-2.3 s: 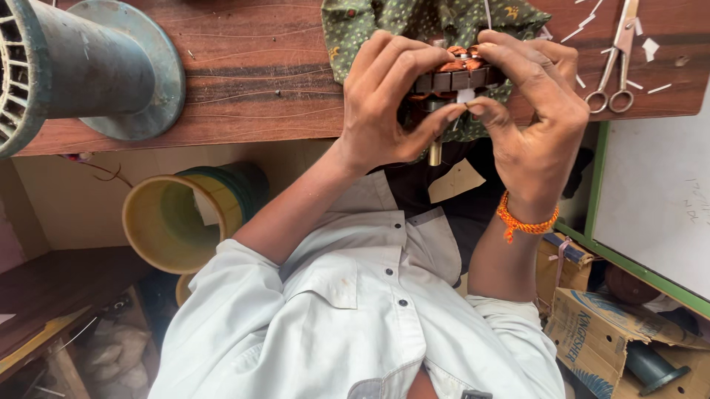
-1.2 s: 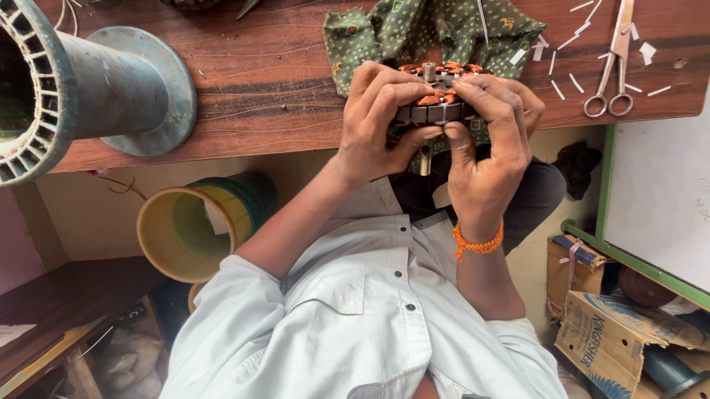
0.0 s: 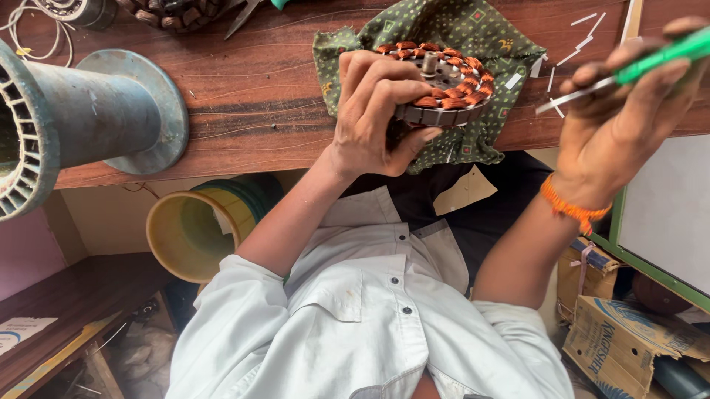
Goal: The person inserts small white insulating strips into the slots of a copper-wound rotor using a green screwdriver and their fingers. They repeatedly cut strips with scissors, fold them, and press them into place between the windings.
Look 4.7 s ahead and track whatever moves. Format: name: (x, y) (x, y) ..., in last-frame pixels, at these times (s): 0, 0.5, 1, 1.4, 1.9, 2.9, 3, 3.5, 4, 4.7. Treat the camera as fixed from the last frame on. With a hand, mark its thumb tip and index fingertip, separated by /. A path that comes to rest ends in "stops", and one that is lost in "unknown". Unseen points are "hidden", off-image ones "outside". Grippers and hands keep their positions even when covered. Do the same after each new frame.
copper-wound rotor: (435, 84) (436, 88) (434, 89) (434, 89) (433, 88) (433, 87) (434, 87) (436, 86) (440, 79) (474, 45)
green-handled screwdriver: (632, 72) (589, 151) (552, 164) (551, 154) (511, 177) (531, 154) (534, 142) (551, 127) (596, 109) (503, 135)
left hand: (444, 128)/(425, 86) (447, 136)/(427, 96) (448, 137)/(430, 97) (446, 138)/(431, 96) (446, 140)/(451, 98) (446, 141)/(451, 94) (446, 140)/(451, 96) (442, 135)/(446, 91) (412, 113)/(419, 65) (451, 70)/(457, 31)
right hand: (669, 74)/(660, 49) (585, 165)/(647, 127) (540, 173)/(625, 131) (540, 154)/(598, 128) (477, 165)/(518, 160) (497, 151)/(534, 126) (497, 139)/(535, 106) (523, 128)/(563, 85) (602, 109)/(601, 79) (509, 136)/(497, 118)

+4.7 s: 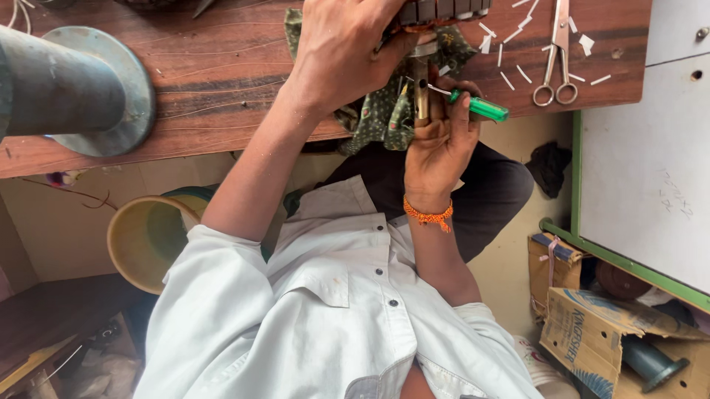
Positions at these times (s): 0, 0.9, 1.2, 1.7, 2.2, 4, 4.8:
copper-wound rotor: (433, 11) (425, 47) (433, 45) (430, 46) (436, 48) (423, 42) (425, 39)
green-handled screwdriver: (466, 102) (534, 139) (516, 131) (504, 122) (483, 143) hidden hidden
left hand: (413, 35)/outside (406, 73)/(434, 2) (426, 78)/(440, 19) (430, 90)/(458, 28) (423, 65)/(471, 28) (416, 81)/(437, 29) (421, 88)/(440, 32)
right hand: (471, 101)/(459, 87) (519, 139)/(546, 121) (495, 128)/(533, 119) (478, 118)/(512, 106) (461, 129)/(490, 123) unknown

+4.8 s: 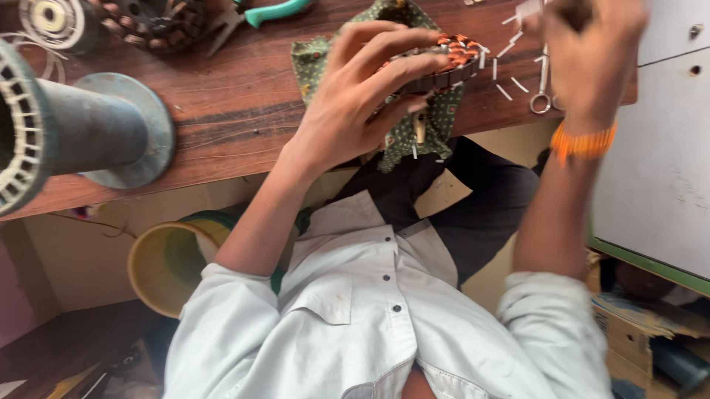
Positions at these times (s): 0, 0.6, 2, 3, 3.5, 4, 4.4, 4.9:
copper-wound rotor: (427, 62) (414, 83) stops
metal scissors: (544, 73) (544, 73) (525, 129) (465, 195) (540, 90) (551, 7) stops
small white insulating strip: (528, 11) (458, 199) (466, 165) (476, 153) (431, 169) (433, 163) (437, 171) (477, 110)
left hand: (426, 107)/(440, 55) (451, 200)/(462, 191) (460, 159)/(468, 155) (474, 146)/(477, 146) (428, 175)/(435, 160) (428, 171)/(435, 155) (432, 169)/(437, 155) (419, 122)/(430, 85)
right hand: outside (459, 192)/(468, 190) (510, 168)/(549, 126) (437, 245)/(435, 222) (534, 107)/(552, 90) (443, 167)/(452, 152) (427, 171)/(439, 164) (478, 104)/(488, 104)

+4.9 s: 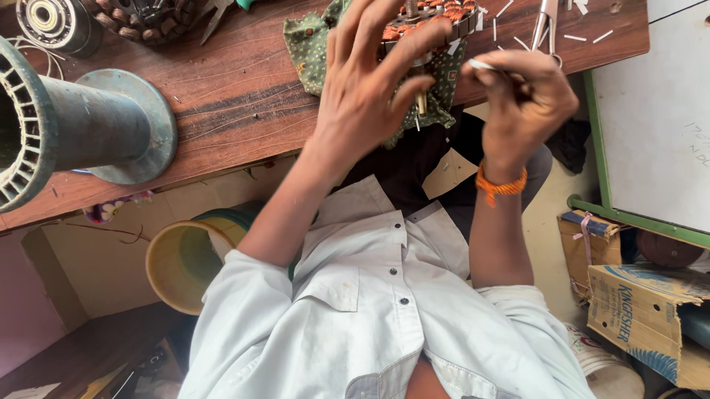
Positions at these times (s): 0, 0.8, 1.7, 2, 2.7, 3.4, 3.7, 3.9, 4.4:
copper-wound rotor: (424, 24) outside outside outside outside outside outside outside outside
small white insulating strip: (480, 65) outside outside outside outside outside outside outside outside
left hand: (422, 84)/(430, 37) (434, 7)/outside (443, 6)/outside (433, 9)/outside (454, 0)/outside outside outside outside outside
right hand: (482, 58)/(492, 58) outside outside outside outside outside outside outside (477, 4)/outside

